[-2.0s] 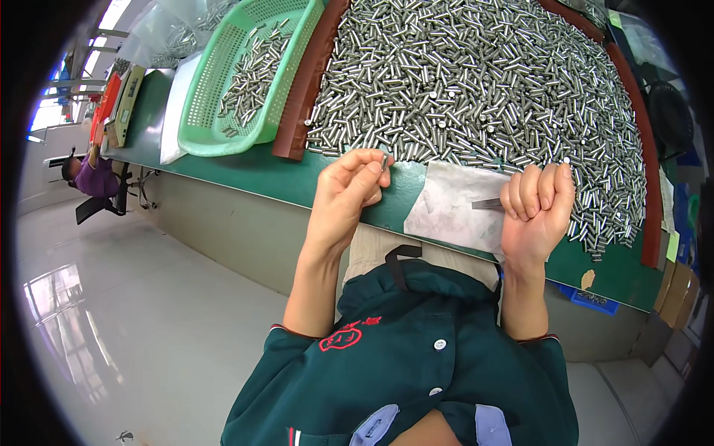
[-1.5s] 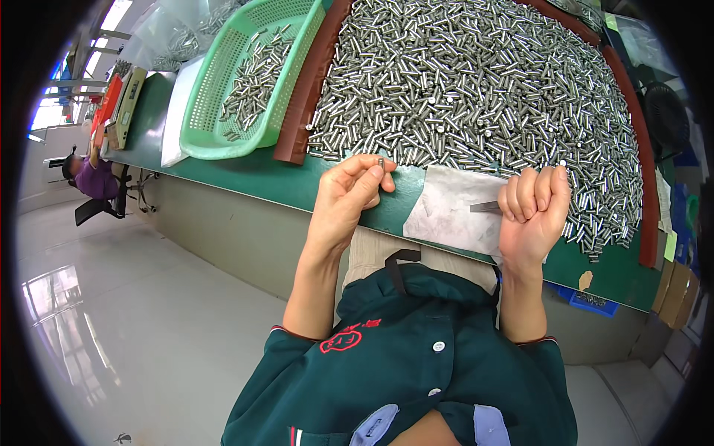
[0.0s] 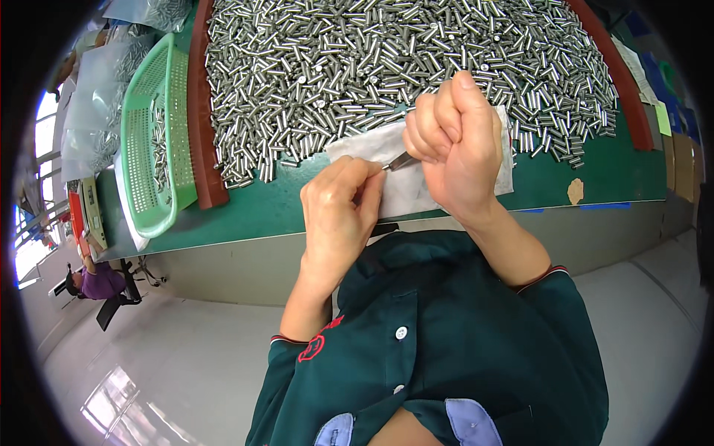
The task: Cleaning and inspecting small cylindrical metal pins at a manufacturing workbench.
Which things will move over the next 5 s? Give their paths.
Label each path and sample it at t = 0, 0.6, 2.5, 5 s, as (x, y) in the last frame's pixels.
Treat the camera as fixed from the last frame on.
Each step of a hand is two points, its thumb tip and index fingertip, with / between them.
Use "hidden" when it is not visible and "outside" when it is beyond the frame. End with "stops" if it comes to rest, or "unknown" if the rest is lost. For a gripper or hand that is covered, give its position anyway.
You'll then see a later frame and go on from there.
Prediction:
left hand: (374, 176)/(369, 179) (374, 175)/(369, 176) (203, 188)/(222, 174) (288, 177)/(297, 166)

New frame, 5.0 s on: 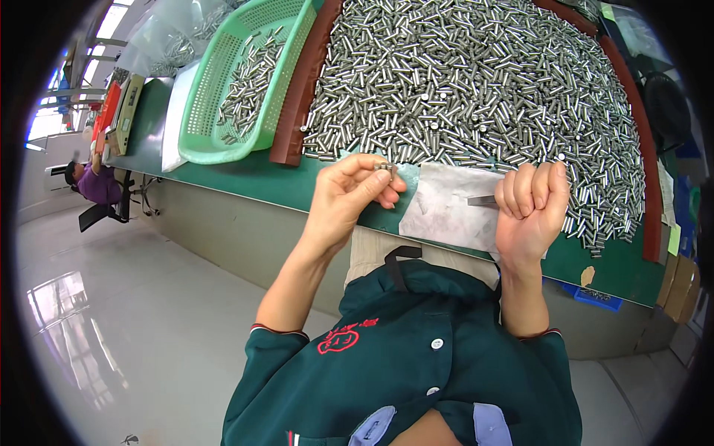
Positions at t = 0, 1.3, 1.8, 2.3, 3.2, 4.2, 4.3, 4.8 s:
left hand: (381, 174)/(391, 169) (378, 154)/(407, 157) (373, 153)/(405, 157) (209, 118)/(191, 99) (219, 201)/(231, 192) (320, 166)/(320, 157) (321, 167)/(321, 157) (325, 172)/(324, 161)

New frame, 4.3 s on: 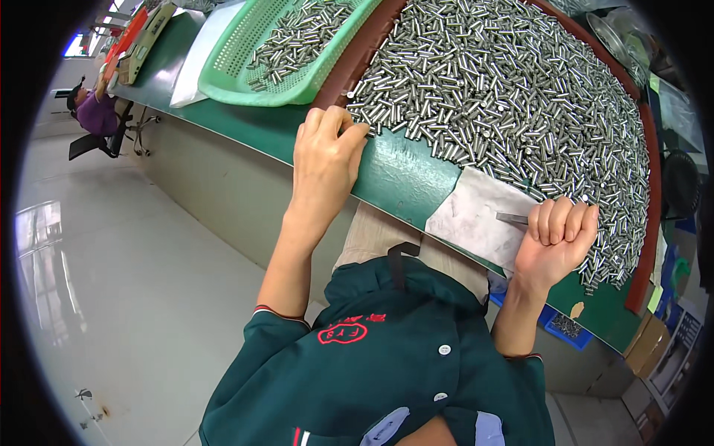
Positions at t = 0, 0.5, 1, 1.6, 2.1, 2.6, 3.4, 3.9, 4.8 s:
flat metal scraper blade: (513, 220) (512, 219) (514, 219) (516, 223) (526, 226) (531, 230) (529, 233) (529, 234) hidden
small metal pin: hidden (371, 142) (372, 134) (443, 176) (487, 210) (484, 210) (486, 212) (487, 208) (486, 203)
left hand: (357, 140)/(362, 130) (360, 146)/(364, 136) (355, 137)/(363, 130) (436, 185)/(438, 174) (479, 214)/(484, 207) (478, 212)/(482, 206) (478, 212)/(483, 208) (480, 210)/(483, 205) (482, 192)/(491, 200)
right hand: (592, 209)/(569, 237) (593, 210)/(568, 237) (590, 207)/(566, 236) (589, 210)/(565, 238) (592, 213)/(565, 241) (589, 211)/(560, 238) (580, 212)/(548, 236) (582, 192)/(551, 220) unknown

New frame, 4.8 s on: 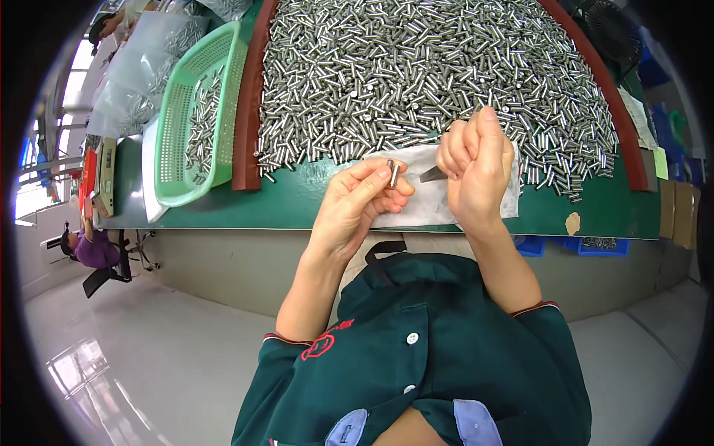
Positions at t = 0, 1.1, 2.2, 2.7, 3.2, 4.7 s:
small metal pin: (394, 175) (395, 172) (408, 185) (406, 185) stops
left hand: (382, 169)/(400, 169) (389, 176)/(401, 171) (402, 189)/(399, 182) (397, 189)/(393, 186) stops

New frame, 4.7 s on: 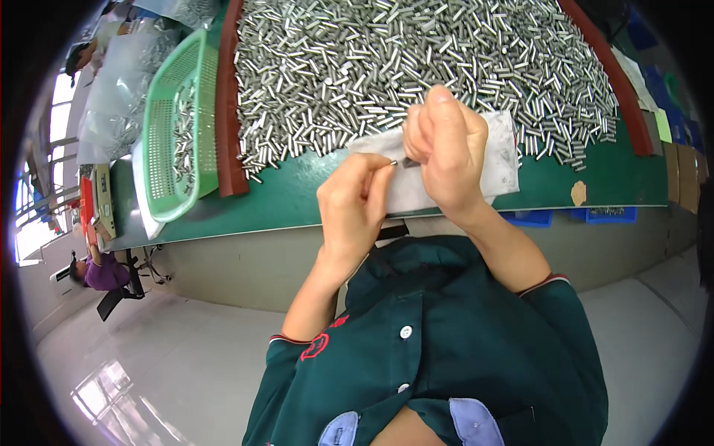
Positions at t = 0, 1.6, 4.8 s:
left hand: (385, 171)/(379, 174) (362, 159)/(371, 140) (296, 148)/(305, 134)

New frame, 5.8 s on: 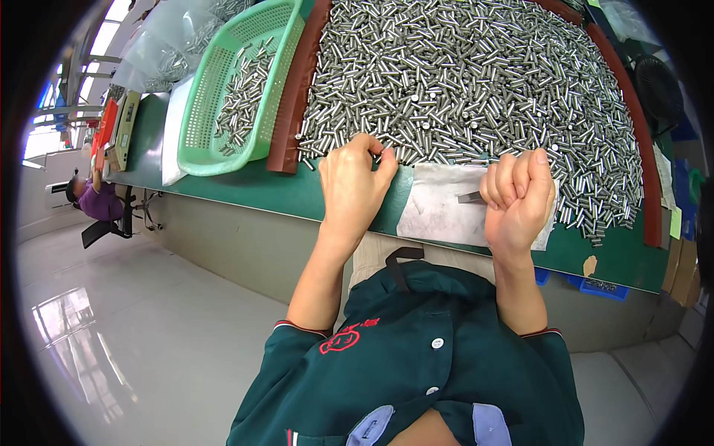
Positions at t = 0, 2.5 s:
left hand: (387, 152)/(373, 157) (372, 150)/(388, 135)

